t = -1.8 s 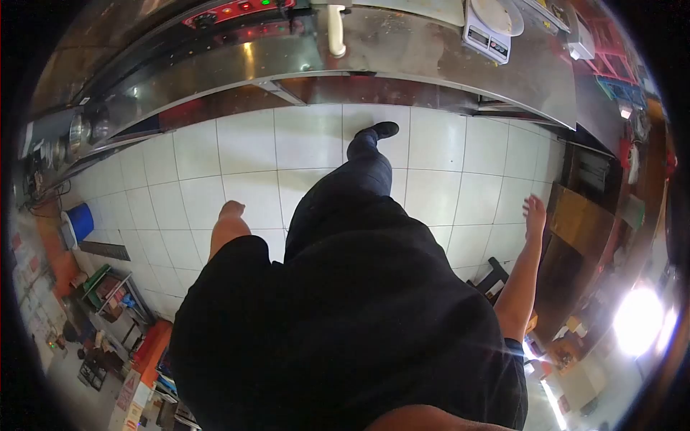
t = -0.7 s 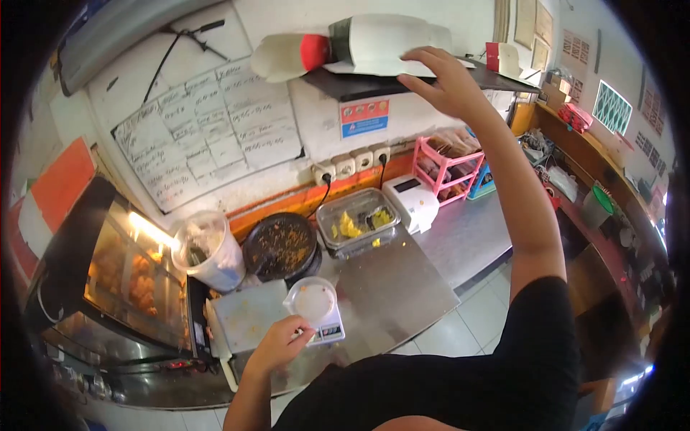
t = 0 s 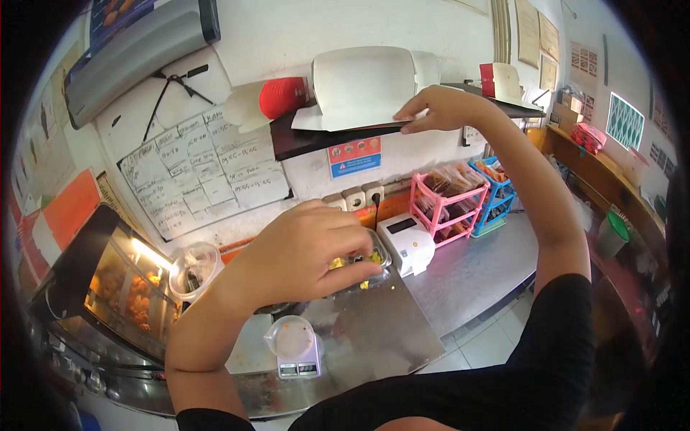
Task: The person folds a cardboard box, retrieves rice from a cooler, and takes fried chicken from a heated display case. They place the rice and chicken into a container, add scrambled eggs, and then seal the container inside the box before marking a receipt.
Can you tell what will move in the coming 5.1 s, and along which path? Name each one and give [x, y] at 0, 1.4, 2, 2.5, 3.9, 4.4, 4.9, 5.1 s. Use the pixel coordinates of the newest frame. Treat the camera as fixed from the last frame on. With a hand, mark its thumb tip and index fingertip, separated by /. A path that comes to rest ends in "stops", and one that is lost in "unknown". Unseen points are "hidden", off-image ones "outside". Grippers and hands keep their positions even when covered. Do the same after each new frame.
red and white takeaway box: [364, 88] [362, 290] [349, 340] [333, 344] stops
red and white takeaway box: hidden [406, 280] [406, 302] [373, 327] stops
left hand: [368, 268]/[355, 257] [311, 319]/[346, 297] [332, 347]/[351, 338] [300, 395]/[306, 396] [183, 379]/[184, 377] [180, 419]/[179, 415] outside outside
right hand: [408, 128]/[404, 117] [410, 321]/[397, 303] [416, 328]/[410, 326] [356, 298]/[354, 287] [194, 393]/[192, 383] [185, 394]/[179, 396] outside outside

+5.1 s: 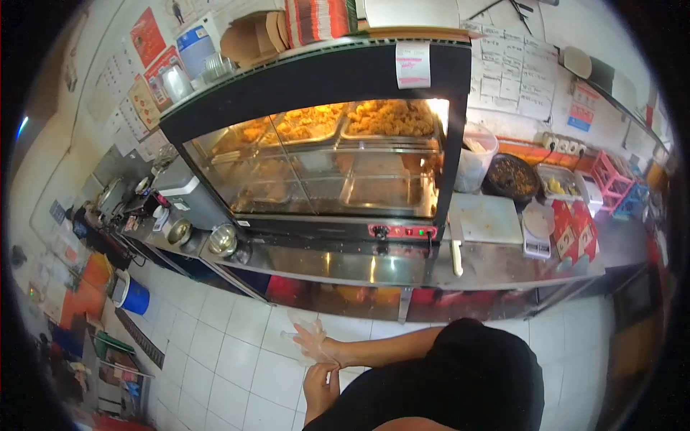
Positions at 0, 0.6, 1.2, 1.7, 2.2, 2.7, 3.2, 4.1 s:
gray cooler lid: [175, 176] [175, 176] [175, 176] [186, 168] [166, 154] [169, 149] [160, 132] [180, 156]
left hand: [338, 369]/[337, 366] [276, 330]/[273, 328] [162, 221]/[157, 216] [161, 192]/[154, 172] [146, 166]/[141, 155] [141, 145]/[142, 138] [140, 154]/[142, 152] [149, 168]/[144, 156]
right hand: [315, 318]/[295, 325] [278, 277]/[260, 287] [185, 194]/[183, 199] [175, 187]/[181, 184] [140, 194]/[149, 190] [192, 158]/[197, 150] [180, 168]/[185, 162] [150, 224]/[159, 212]

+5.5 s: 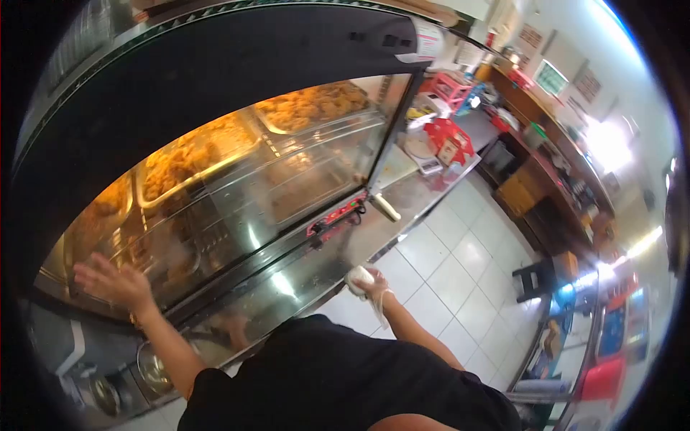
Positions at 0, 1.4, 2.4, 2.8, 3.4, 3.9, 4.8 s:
white wrapped rice portion: [359, 280] [326, 249] stops
sliding glass display door: [124, 248] [265, 176] stops
left hand: [124, 263]/[91, 249] [207, 418]/[203, 410] outside/[220, 430] [213, 423]/[213, 417] [224, 423]/[220, 417] [223, 419]/[219, 413] [222, 417]/[219, 410]
right hand: [352, 280]/[365, 271] [167, 316]/[149, 302] [104, 271]/[98, 251] [118, 239]/[125, 215] [98, 239]/[109, 213] [100, 258]/[109, 230] [117, 303]/[120, 272]

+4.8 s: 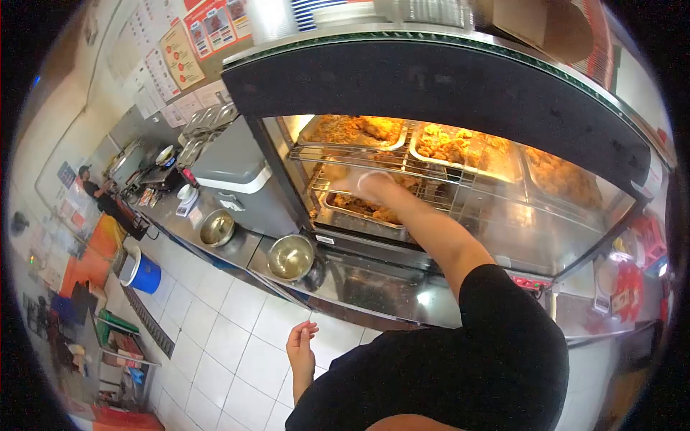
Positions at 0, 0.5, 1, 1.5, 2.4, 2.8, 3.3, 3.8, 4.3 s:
sliding glass display door: [501, 210] [501, 210] [507, 209] [377, 163] [401, 197] stops
small fried chicken piece: [336, 172] [459, 252] [600, 340] [618, 329] [657, 263] [661, 244] [654, 247] [649, 254] [651, 262]
large fried chicken piece: hidden [482, 272] [600, 359] [618, 348] [658, 278] [663, 262] [658, 265] [650, 271] [652, 281]
paper receipt with pink highlights: [652, 176] [652, 176] [652, 176] [652, 176] [652, 176] [646, 183] [653, 191] [658, 195] [654, 187]
left hand: [305, 327]/[309, 322] [387, 256]/[394, 251] [531, 211]/[513, 180] [349, 172]/[336, 158] [602, 195]/[584, 161] [638, 203]/[637, 177] [643, 206]/[653, 179] [645, 224]/[661, 191] [644, 221]/[656, 184]
right hand: [330, 193]/[347, 178] [501, 274]/[473, 261] [609, 364]/[599, 346] [628, 353]/[621, 338] [663, 278]/[661, 265] unknown

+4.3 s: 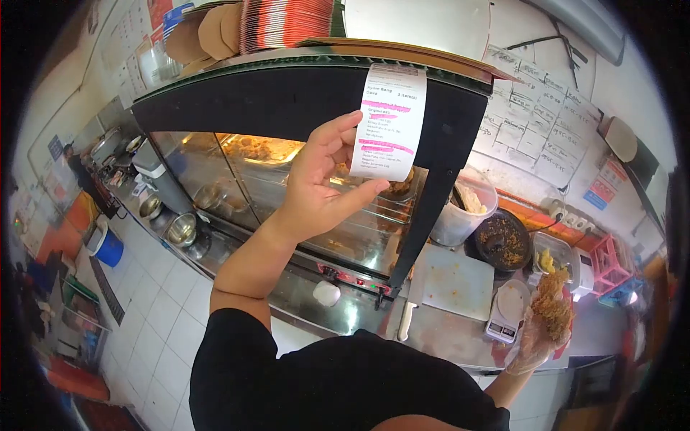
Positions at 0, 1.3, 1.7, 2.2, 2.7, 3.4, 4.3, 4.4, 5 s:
white wrapped rice portion: [327, 293] [327, 293] [327, 293] [327, 293] [329, 290] [505, 310] [565, 334] [562, 336] [596, 286]
small fried chicken piece: [552, 284] [552, 291] [550, 290] [550, 293] [598, 305] [561, 312] [558, 306] stops
large fried chicken piece: [553, 314] [553, 320] [551, 318] [550, 317] [595, 318] hidden [590, 345] [590, 343] [575, 327]
paper receipt with pink highlights: [388, 123] [387, 120] [390, 115] [389, 109] [389, 109] hidden hidden hidden hidden
left hand: [381, 187]/[360, 112] [375, 190]/[358, 119] [369, 187]/[348, 114] [334, 263]/[328, 250] [339, 301]/[326, 281] [513, 320]/[509, 298] [568, 339]/[568, 328] [565, 341]/[566, 330] [602, 297]/[603, 282]
right hand: [567, 328]/[561, 295] [566, 333]/[562, 292] [565, 328]/[564, 299] [564, 327]/[562, 300] [603, 324]/[602, 309] [564, 310]/[559, 313] [597, 351]/[593, 339] [596, 350]/[592, 337] [566, 312]/[574, 303]

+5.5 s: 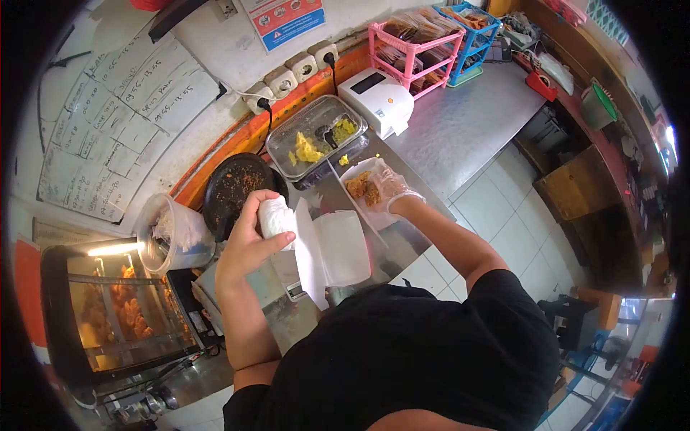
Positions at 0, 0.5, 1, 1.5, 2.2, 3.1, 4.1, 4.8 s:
white wrapped rice portion: [277, 220] [318, 197] [382, 211] [379, 195] [379, 195] [379, 195] hidden hidden
large fried chicken piece: [373, 194] [390, 187] [463, 205] [453, 211] [386, 199] [385, 179] [234, 187] [225, 192]
left hand: [293, 238]/[280, 197] [332, 216]/[326, 175] [380, 218]/[385, 199] [372, 185]/[374, 165] [233, 311]/[229, 302] [224, 329]/[221, 320] [211, 356]/[210, 349] [213, 344]/[214, 337]
right hand: [375, 206]/[371, 178] [389, 202]/[391, 162] [453, 215]/[474, 185] [441, 223]/[460, 191] [380, 182]/[371, 194] [379, 160]/[369, 169] [224, 226]/[233, 199] [208, 179]/[218, 157]

